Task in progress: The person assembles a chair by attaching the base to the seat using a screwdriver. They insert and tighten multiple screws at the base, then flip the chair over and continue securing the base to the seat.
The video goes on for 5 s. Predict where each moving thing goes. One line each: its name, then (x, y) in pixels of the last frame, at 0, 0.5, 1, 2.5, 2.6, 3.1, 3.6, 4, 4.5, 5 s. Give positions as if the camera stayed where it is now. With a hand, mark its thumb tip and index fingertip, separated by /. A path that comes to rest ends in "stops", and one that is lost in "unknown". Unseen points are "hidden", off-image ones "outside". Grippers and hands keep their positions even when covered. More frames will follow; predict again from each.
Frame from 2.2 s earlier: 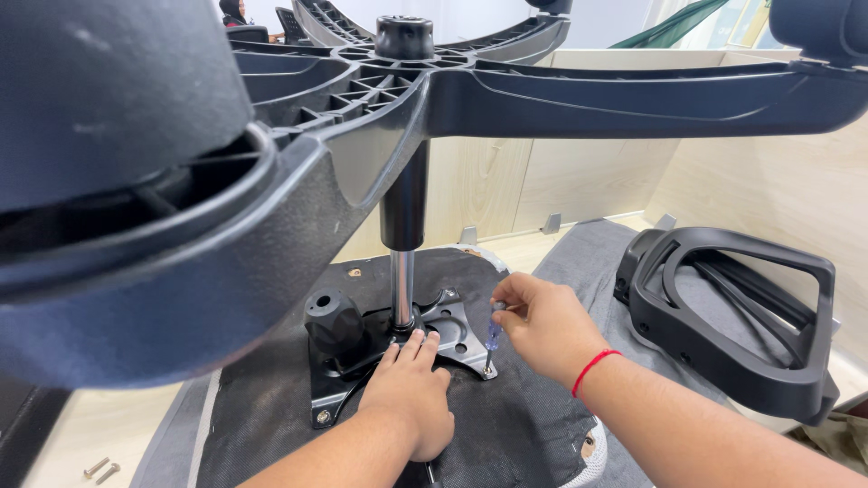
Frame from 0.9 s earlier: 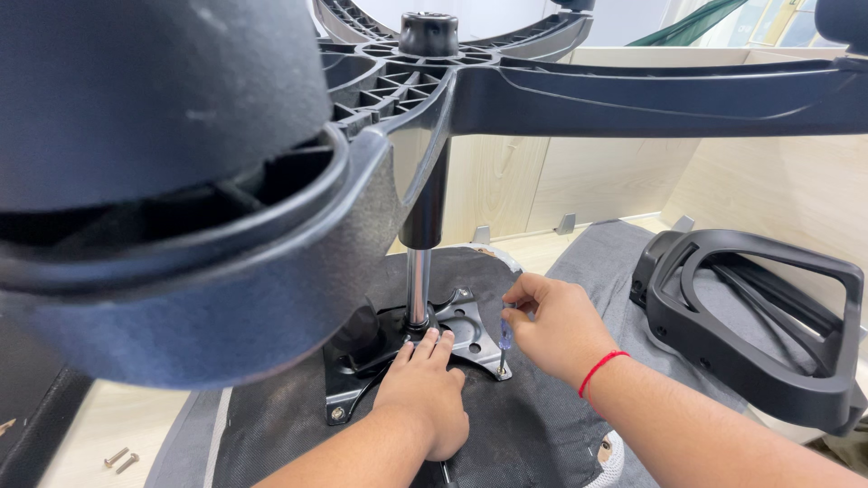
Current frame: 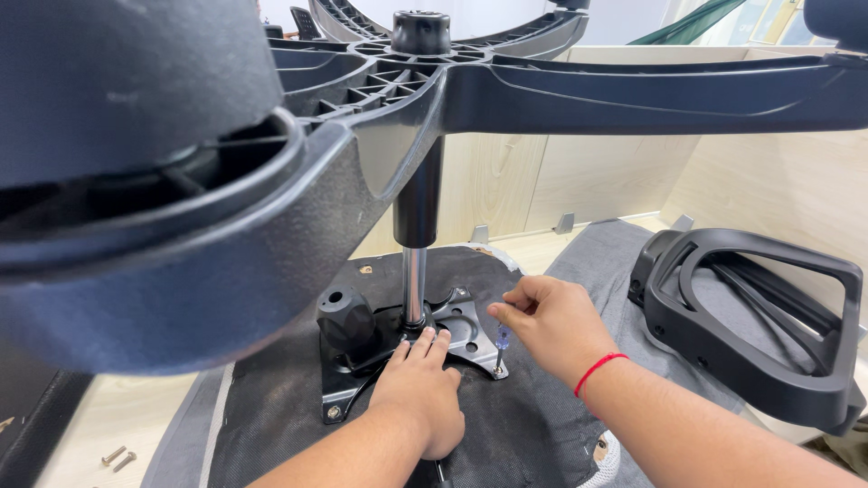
left hand: (456, 413)/(446, 375) (456, 411)/(446, 374) (450, 408)/(447, 375) (434, 383)/(422, 343) (435, 379)/(401, 331) (434, 378)/(394, 337) stops
right hand: (497, 311)/(511, 309) (504, 311)/(509, 303) (504, 311)/(500, 300) (506, 322)/(498, 309) (506, 321)/(496, 309) (505, 314)/(503, 305) (500, 326)/(505, 319) (507, 320)/(513, 320) (505, 332)/(497, 311) (507, 323)/(502, 315)

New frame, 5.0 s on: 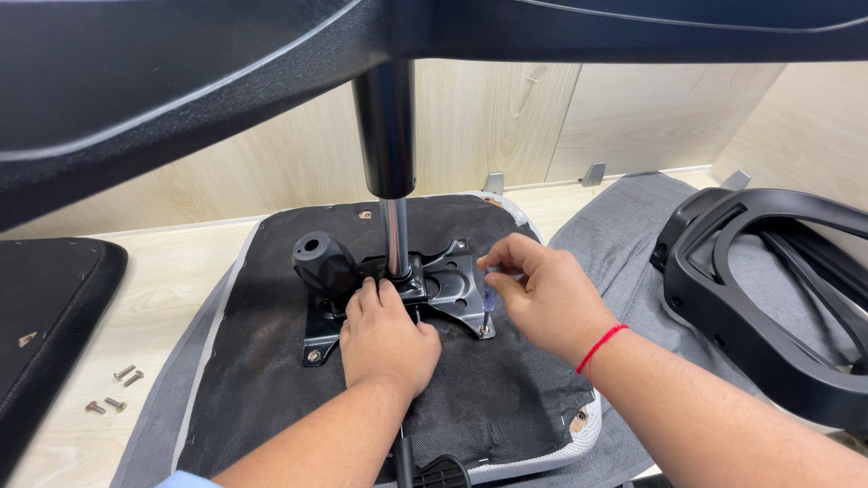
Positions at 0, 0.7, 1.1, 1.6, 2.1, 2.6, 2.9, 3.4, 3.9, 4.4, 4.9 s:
small clear-handled screwdriver: (488, 297) (492, 295) (483, 302) (486, 299) (487, 295) (490, 290) (494, 288) (499, 260) (492, 309) (484, 319) (484, 326)
right hand: (489, 277)/(485, 267) (494, 274)/(494, 262) (468, 278)/(474, 271) (467, 275)/(482, 263) (486, 274)/(484, 255) (494, 272)/(496, 249) (505, 268)/(499, 253) (502, 232)/(495, 216) (477, 325)/(486, 315) (486, 332)/(473, 318) (485, 334)/(478, 328)

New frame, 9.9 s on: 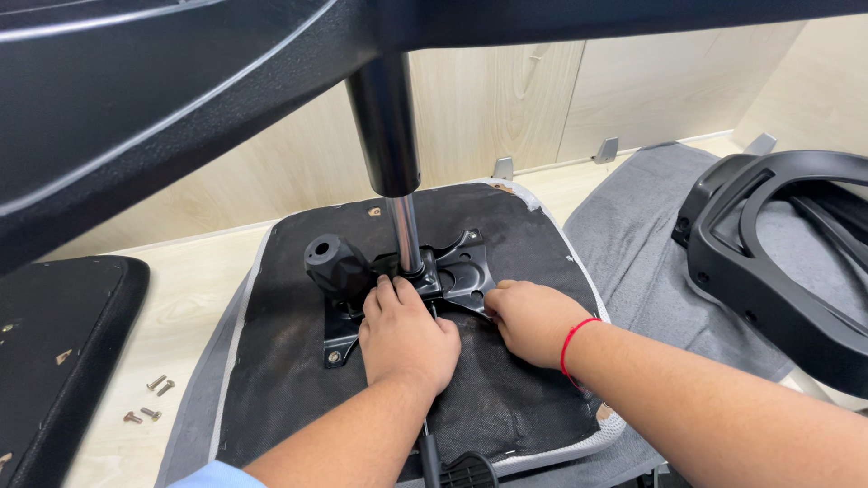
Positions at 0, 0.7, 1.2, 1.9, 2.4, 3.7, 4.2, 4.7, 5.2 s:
small clear-handled screwdriver: hidden hidden (502, 315) (507, 316) (546, 292) (618, 329) (603, 345) (436, 184) (502, 189)
black five-star chair base: (377, 16) (377, 16) (377, 16) (377, 16) (377, 16) (377, 16) (377, 16) (377, 16) outside
silver screw: hidden hidden hidden hidden (526, 301) hidden hidden hidden (589, 381)
left hand: (436, 319)/(395, 279) (438, 320)/(395, 279) (436, 320)/(394, 279) (437, 320)/(394, 279) (437, 321)/(395, 280) (432, 325)/(395, 289) (361, 258)/(302, 240) (361, 240)/(362, 236) (363, 239)/(361, 231)
right hand: (498, 320)/(496, 319) (504, 321)/(497, 319) (502, 322)/(502, 319) (503, 324)/(499, 317) (535, 305)/(528, 300) (588, 339)/(610, 328) (569, 359)/(612, 336) (357, 190)/(415, 91) (346, 150)/(305, 69)

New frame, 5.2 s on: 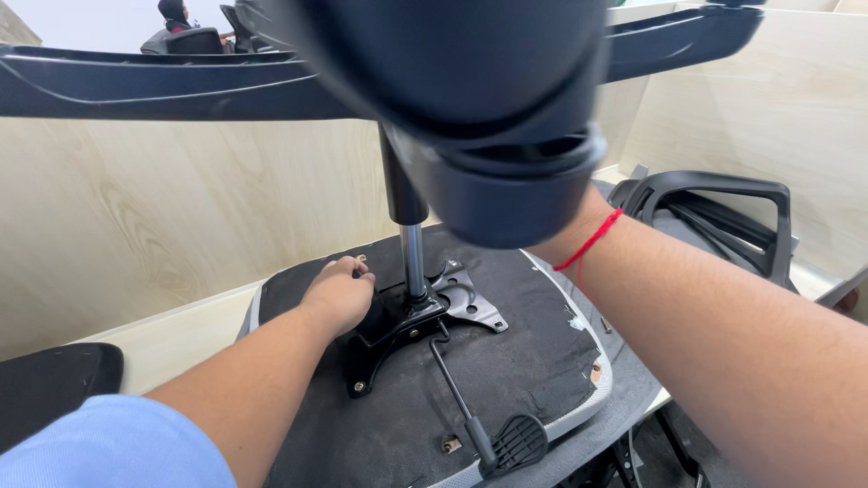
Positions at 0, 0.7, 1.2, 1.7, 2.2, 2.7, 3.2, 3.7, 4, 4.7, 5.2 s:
small clear-handled screwdriver: (522, 201) (568, 203) (543, 212) (493, 229) (486, 263) (405, 341) (391, 356) (380, 356) (374, 357) (362, 359) (366, 362)
black five-star chair base: (393, 70) (400, 70) (400, 71) (395, 76) (400, 108) stops
chair seat with metal mounting plate: (425, 339) (421, 332) (422, 334) (424, 335) (425, 339) (412, 358) (408, 359) stops
left hand: (369, 277)/(361, 273) (349, 279)/(354, 261) (353, 279)/(354, 266) (353, 282)/(353, 267) (368, 284)/(374, 276) (377, 284)/(381, 271) unknown
right hand: (429, 181)/(423, 131) (544, 104)/(536, 133) (536, 106)/(535, 145) (485, 126)/(484, 157) (481, 212)/(483, 169) (403, 336)/(410, 314) (394, 341)/(399, 325) (384, 346)/(385, 327) (370, 353)/(372, 329) (367, 351)/(350, 331) (356, 333)/(358, 326)

